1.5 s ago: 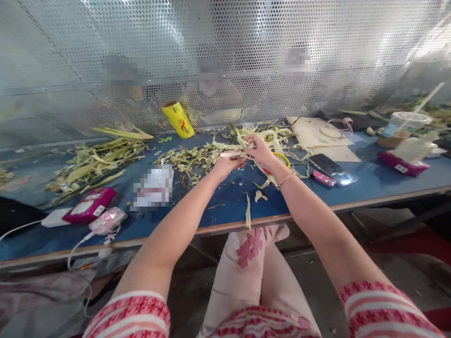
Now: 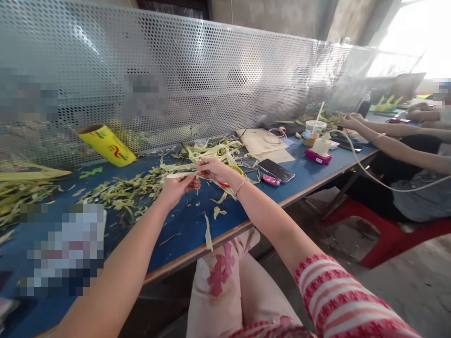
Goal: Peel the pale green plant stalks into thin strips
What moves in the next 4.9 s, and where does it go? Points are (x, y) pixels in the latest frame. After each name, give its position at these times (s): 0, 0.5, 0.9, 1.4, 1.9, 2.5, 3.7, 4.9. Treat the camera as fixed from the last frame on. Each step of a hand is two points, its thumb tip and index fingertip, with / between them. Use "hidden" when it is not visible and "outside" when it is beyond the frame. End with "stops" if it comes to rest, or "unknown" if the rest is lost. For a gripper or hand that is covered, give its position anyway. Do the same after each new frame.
pale green plant stalk: (190, 174) (190, 177) (190, 173) (194, 169) (192, 168) (192, 168) (198, 166) (194, 166)
left hand: (199, 173)/(198, 177) (201, 179)/(200, 178) (199, 175)/(197, 174) (199, 173)/(191, 169) (198, 173)/(191, 169) (201, 174)/(197, 172) (210, 182)/(202, 184) (196, 172)/(194, 169)
right hand: (191, 170)/(198, 166) (194, 175)/(195, 170) (194, 164)/(199, 164) (194, 161)/(197, 171) (197, 164)/(196, 167) (196, 161)/(194, 166) (199, 154)/(204, 157) (198, 155)/(202, 158)

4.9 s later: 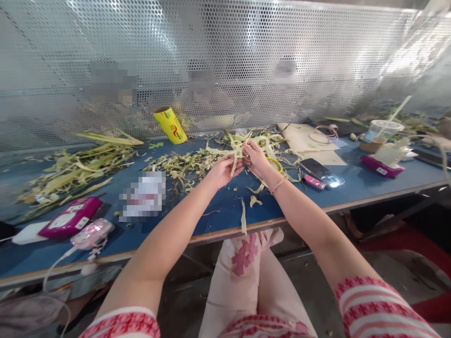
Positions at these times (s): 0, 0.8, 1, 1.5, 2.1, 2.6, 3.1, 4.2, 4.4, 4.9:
right hand: (243, 143)/(245, 147) (241, 142)/(245, 147) (241, 142)/(245, 147) (238, 145)/(242, 149) (231, 147)/(242, 157) (235, 151)/(240, 152) (236, 152)/(240, 151) (233, 150)/(240, 160) (234, 152)/(238, 159) (233, 154)/(239, 159)

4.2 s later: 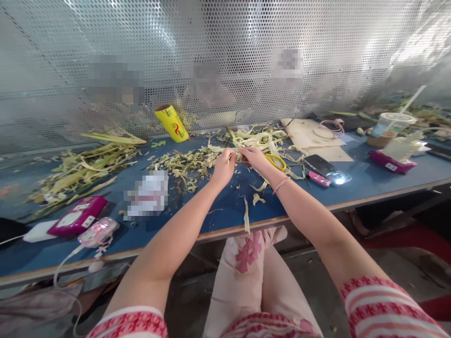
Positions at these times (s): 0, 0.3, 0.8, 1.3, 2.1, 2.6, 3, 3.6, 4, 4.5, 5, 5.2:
left hand: (236, 154)/(234, 159) (236, 155)/(235, 159) (238, 157)/(237, 161) (233, 153)/(234, 157) (227, 148)/(227, 152) (227, 148)/(225, 153) (238, 152)/(236, 157) (235, 149)/(231, 153) (230, 148)/(228, 151) (228, 146)/(228, 148) (229, 148)/(232, 149) (229, 148)/(232, 150)
right hand: (236, 146)/(243, 157) (237, 149)/(241, 156) (235, 151)/(242, 156) (242, 145)/(242, 148) (245, 141)/(250, 145) (246, 138)/(253, 144) (253, 138)/(259, 142) (254, 138)/(261, 142) (243, 144)/(246, 142) (245, 143)/(246, 145) (245, 145)/(244, 146) (245, 147)/(243, 147)

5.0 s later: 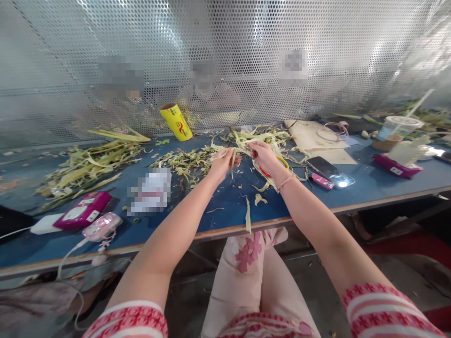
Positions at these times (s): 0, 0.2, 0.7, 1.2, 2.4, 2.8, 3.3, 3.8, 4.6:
pale green plant stalk: (239, 149) (238, 150) (238, 150) (230, 153) (237, 152) (235, 156) (232, 153) (235, 147) (238, 147)
left hand: (232, 148)/(235, 149) (232, 147)/(235, 150) (236, 148)/(237, 156) (240, 157)/(239, 157) (242, 155)/(241, 164) (236, 153)/(239, 154) (234, 153)/(229, 148) (234, 152)/(234, 149) (238, 149)/(236, 149)
right hand: (248, 146)/(247, 147) (248, 147)/(246, 147) (247, 146)/(246, 149) (232, 159)/(227, 156) (240, 146)/(233, 148) (244, 159)/(237, 156) (238, 161)/(232, 163) (237, 153)/(236, 157) (245, 141)/(245, 146)

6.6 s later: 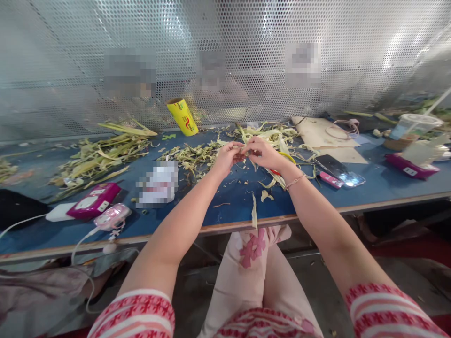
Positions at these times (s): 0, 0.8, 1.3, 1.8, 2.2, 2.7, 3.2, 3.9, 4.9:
pale green plant stalk: (242, 151) (244, 151) (247, 148) (246, 146) (244, 146) (249, 146) (249, 146) (248, 150) (245, 149)
left hand: (242, 149)/(243, 146) (245, 151)/(245, 149) (252, 151)/(252, 154) (251, 144)/(249, 152) (251, 145)/(248, 148) (256, 151)/(250, 151) (256, 151)/(250, 151) (251, 153)/(249, 147) (245, 142)/(246, 149)
right hand: (250, 156)/(242, 156) (247, 154)/(246, 156) (247, 149)/(246, 147) (248, 144)/(246, 145) (251, 140)/(257, 150) (250, 142)/(251, 146) (246, 142)/(247, 145) (256, 144)/(246, 142) (247, 145)/(248, 145)

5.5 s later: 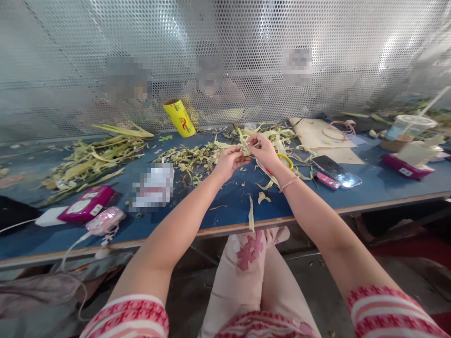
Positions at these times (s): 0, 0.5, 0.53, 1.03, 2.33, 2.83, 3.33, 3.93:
left hand: (245, 153)/(246, 150) (251, 149)/(246, 154) (251, 149)/(246, 154) (247, 149)/(247, 152) (243, 142)/(244, 151) (243, 144)/(241, 151) (229, 136)/(231, 146) (225, 134)/(228, 146)
right hand: (248, 148)/(248, 143) (247, 149)/(245, 143) (247, 149)/(244, 143) (247, 143)/(233, 139) (241, 141)/(244, 149) (250, 137)/(247, 144) (254, 136)/(253, 144) (256, 135)/(255, 144)

